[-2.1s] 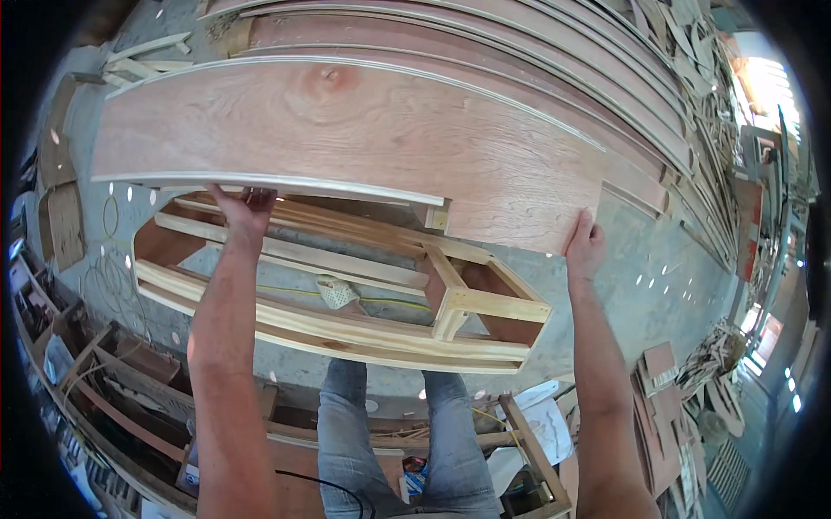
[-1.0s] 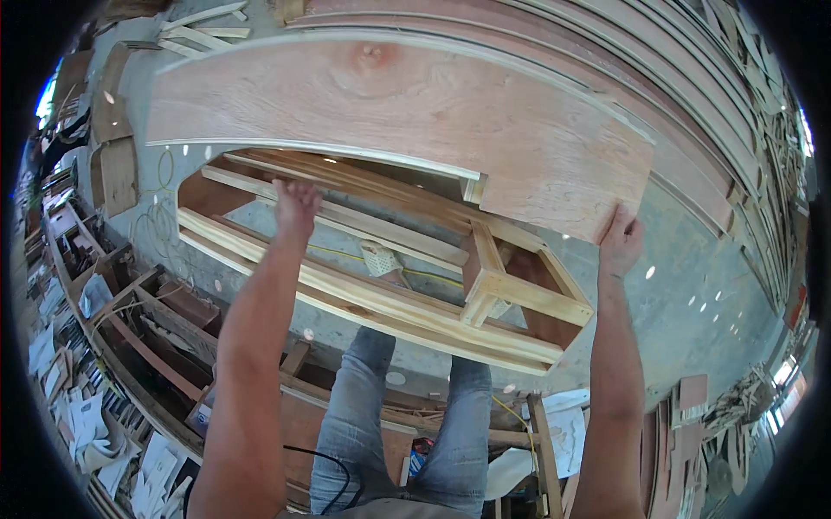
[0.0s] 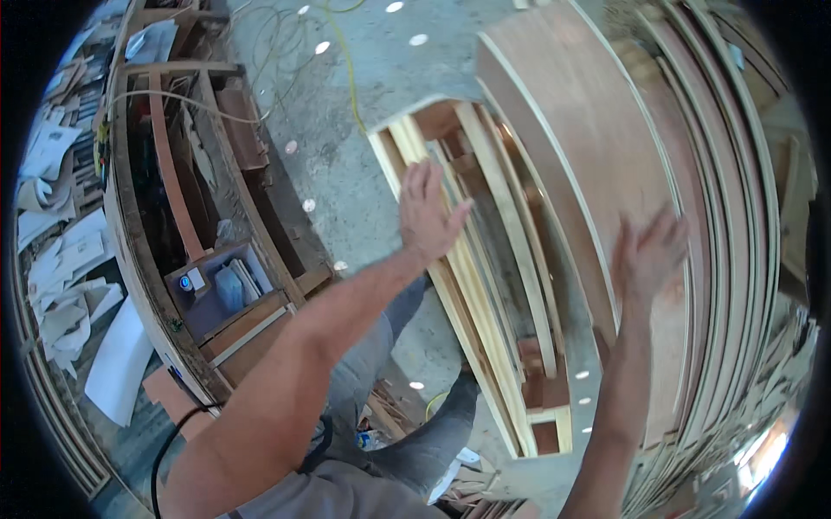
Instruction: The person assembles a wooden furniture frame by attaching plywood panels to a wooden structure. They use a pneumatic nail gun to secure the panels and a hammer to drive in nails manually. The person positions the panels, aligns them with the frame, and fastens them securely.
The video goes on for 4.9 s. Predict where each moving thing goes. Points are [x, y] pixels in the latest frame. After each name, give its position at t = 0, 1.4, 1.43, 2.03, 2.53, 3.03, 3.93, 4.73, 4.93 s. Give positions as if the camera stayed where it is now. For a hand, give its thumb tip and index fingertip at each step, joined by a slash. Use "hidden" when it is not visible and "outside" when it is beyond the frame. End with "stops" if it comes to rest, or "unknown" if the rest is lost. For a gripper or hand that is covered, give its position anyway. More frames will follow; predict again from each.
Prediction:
large notched plywood panel assembly: [604, 169] [604, 169] [604, 169] [622, 270] [617, 275] [613, 266] [620, 229] stops
left hand: [462, 198]/[437, 167] [619, 175]/[640, 144] [617, 176]/[639, 146] [522, 14]/[470, 4] [517, 16]/[471, 7] [537, 34]/[481, 11] [302, 308]/[301, 288] [196, 400]/[198, 391] [207, 386]/[208, 392]
right hand: [634, 219]/[682, 204] [634, 232]/[664, 226] [639, 242]/[669, 236] [651, 411]/[641, 420] [648, 412]/[635, 420] [645, 411]/[634, 414] [455, 477]/[453, 474] [465, 447]/[473, 443] [389, 465]/[408, 451]

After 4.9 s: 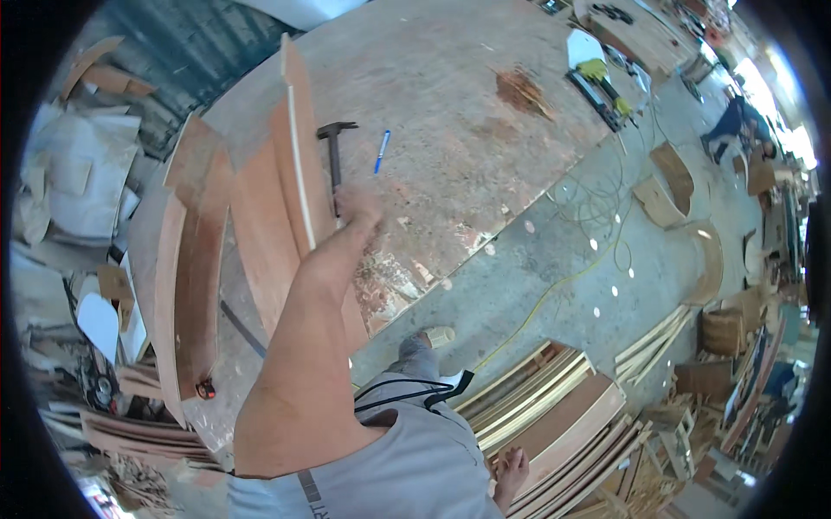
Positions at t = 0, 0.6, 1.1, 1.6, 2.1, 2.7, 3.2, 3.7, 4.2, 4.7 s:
large notched plywood panel assembly: [565, 428] [565, 428] [565, 428] [565, 428] [565, 428] [523, 450] stops
black claw hammer: [334, 158] [431, 148] outside outside outside outside outside outside stops
left hand: [370, 198]/[349, 190] [431, 183]/[429, 193] [461, 498]/[471, 494] [505, 490]/[516, 488] [517, 480]/[528, 480] [501, 479]/[510, 469] [492, 477]/[496, 467] [497, 475]/[500, 467] [501, 471]/[500, 464] [501, 468]/[503, 461]
right hand: [521, 452]/[513, 450] [447, 469]/[445, 467] [510, 506]/[503, 504] [481, 510]/[480, 508] [499, 504]/[498, 503] outside outside/[440, 514] outside/[433, 515] [443, 511]/[443, 505] [434, 514]/[435, 508]

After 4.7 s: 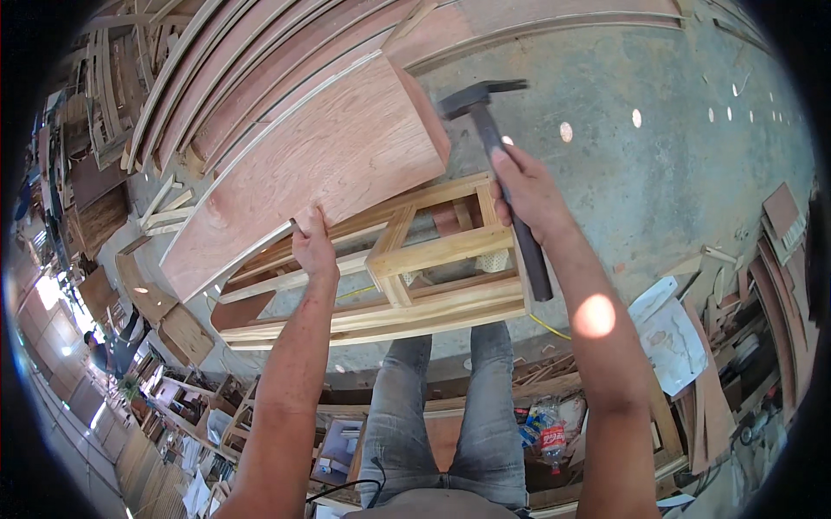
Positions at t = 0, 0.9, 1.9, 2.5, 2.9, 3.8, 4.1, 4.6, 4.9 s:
large notched plywood panel assembly: [286, 175] [275, 180] [278, 183] [228, 234] stops
black claw hammer: [500, 162] [427, 182] [429, 144] [572, 317] [615, 388] [296, 423] [277, 406] [234, 394] [226, 407]
left hand: [313, 211]/[315, 210] [323, 208]/[322, 210] [329, 206]/[329, 211] [350, 305]/[359, 300] [371, 437]/[376, 431] [348, 484]/[361, 480] [335, 487]/[349, 480] [336, 487]/[349, 478] [365, 480]/[372, 471]
right hand: [496, 155]/[490, 165] [469, 168]/[460, 180] [459, 120]/[465, 144] [620, 345]/[627, 361] [626, 354]/[637, 373] [337, 393]/[344, 391] [323, 381]/[327, 376] [280, 369]/[285, 359] [264, 379]/[268, 372]

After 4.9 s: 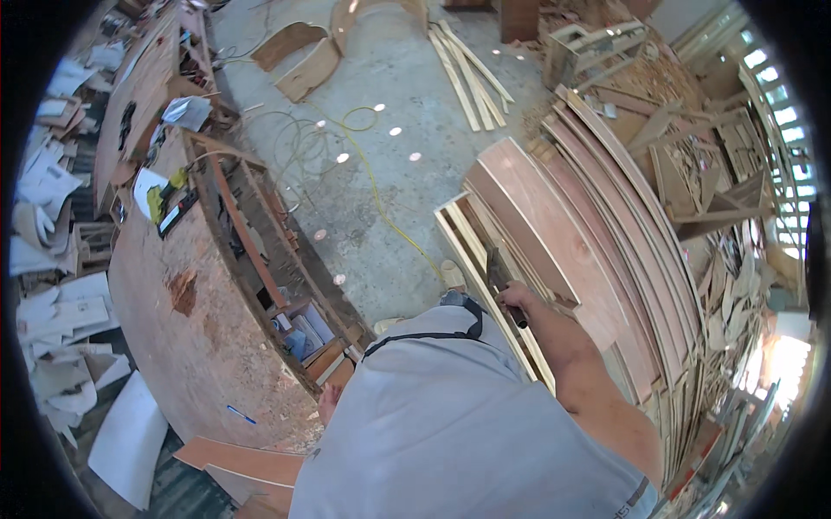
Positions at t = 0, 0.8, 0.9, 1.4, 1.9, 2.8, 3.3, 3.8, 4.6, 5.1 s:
black claw hammer: [504, 284] [238, 306] [222, 301] [194, 307] stops
blue pen: [241, 414] [241, 414] [241, 414] [241, 414] [241, 414] [241, 414] [241, 414] [241, 414] [215, 363] [189, 351]
L-shaped plywood assembly: [243, 463] [243, 463] [243, 463] [243, 463] [305, 489] [287, 439] [287, 439] [246, 442] stops
flat rectangular plywood panel: [253, 493] [253, 493] [253, 493] [253, 493] [253, 493] [325, 496] outside [263, 501] [245, 490] [255, 489]
left hand: [327, 385]/[333, 383] [318, 413]/[321, 407] [323, 423]/[328, 419] [391, 448]/[402, 442] [341, 459]/[351, 461] [395, 473]/[409, 459] [351, 497]/[353, 485] [335, 470]/[333, 457] [319, 464]/[323, 453] [341, 458]/[350, 450]
right hand: [499, 298]/[502, 299] [271, 279]/[248, 272] [249, 274]/[229, 271] [239, 345]/[228, 346] [258, 375]/[256, 372] [273, 365]/[272, 359] [271, 443]/[280, 438] [282, 449]/[282, 434] [222, 346]/[219, 350] [254, 429]/[255, 438]

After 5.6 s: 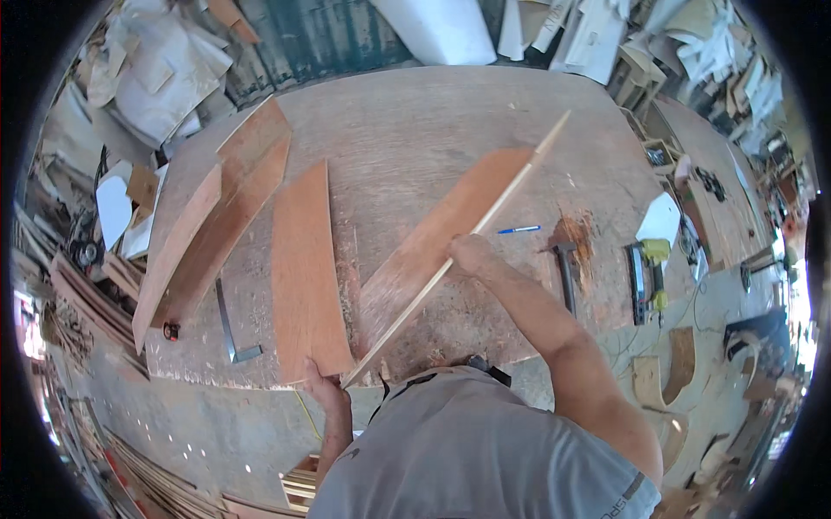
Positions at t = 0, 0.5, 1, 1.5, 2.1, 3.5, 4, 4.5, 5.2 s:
L-shaped plywood assembly: [454, 240] [474, 248] [460, 262] [453, 291] stops
flat rectangular plywood panel: [306, 272] [296, 266] [334, 246] [431, 249] [429, 251] [423, 251] [419, 256] [409, 264] [394, 281]
left hand: [307, 362]/[314, 351] [271, 353]/[280, 341] [252, 352]/[261, 335] [340, 293]/[351, 291] [344, 297]/[353, 293] [351, 291]/[358, 287] [347, 295]/[353, 290] [349, 294]/[355, 289] [345, 300]/[348, 294]
right hand: [454, 269]/[454, 256] [459, 268]/[470, 252] [473, 244]/[474, 246] [487, 234]/[490, 250] [481, 245]/[487, 257] [486, 253]/[487, 253] [472, 264]/[473, 265] [441, 303]/[448, 295] [382, 353]/[375, 350]

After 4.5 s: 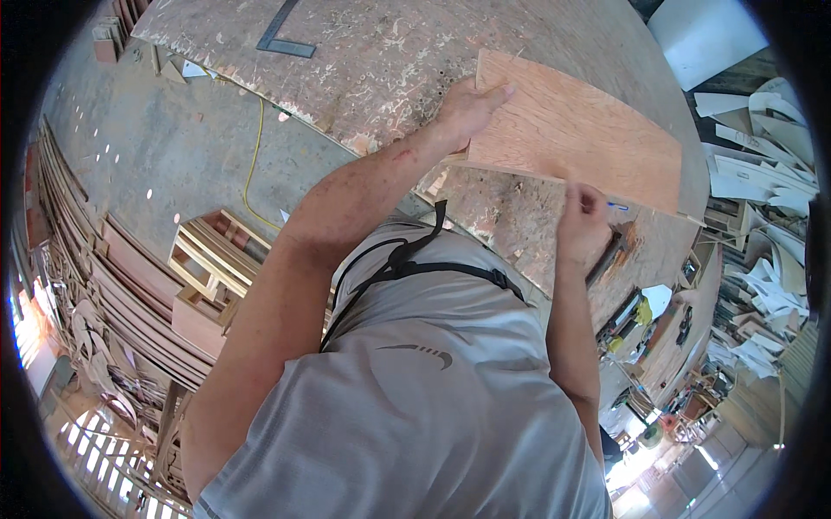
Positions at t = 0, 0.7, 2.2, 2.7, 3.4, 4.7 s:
flat rectangular plywood panel: [584, 132] [580, 132] [562, 121] [580, 136] [576, 133] [550, 92]
green pneumatic nail gun: [626, 322] [626, 322] [620, 317] [627, 332] [594, 324] [540, 217]
left hand: [511, 89]/[507, 90] [517, 91]/[510, 88] [438, 59]/[424, 62] [489, 77]/[481, 79] [517, 90]/[513, 83] [527, 92]/[520, 84]
right hand: [568, 185]/[577, 186] [486, 170]/[493, 161] [607, 325]/[606, 327] [618, 342]/[613, 342] [610, 343]/[630, 303] [558, 205]/[559, 192]

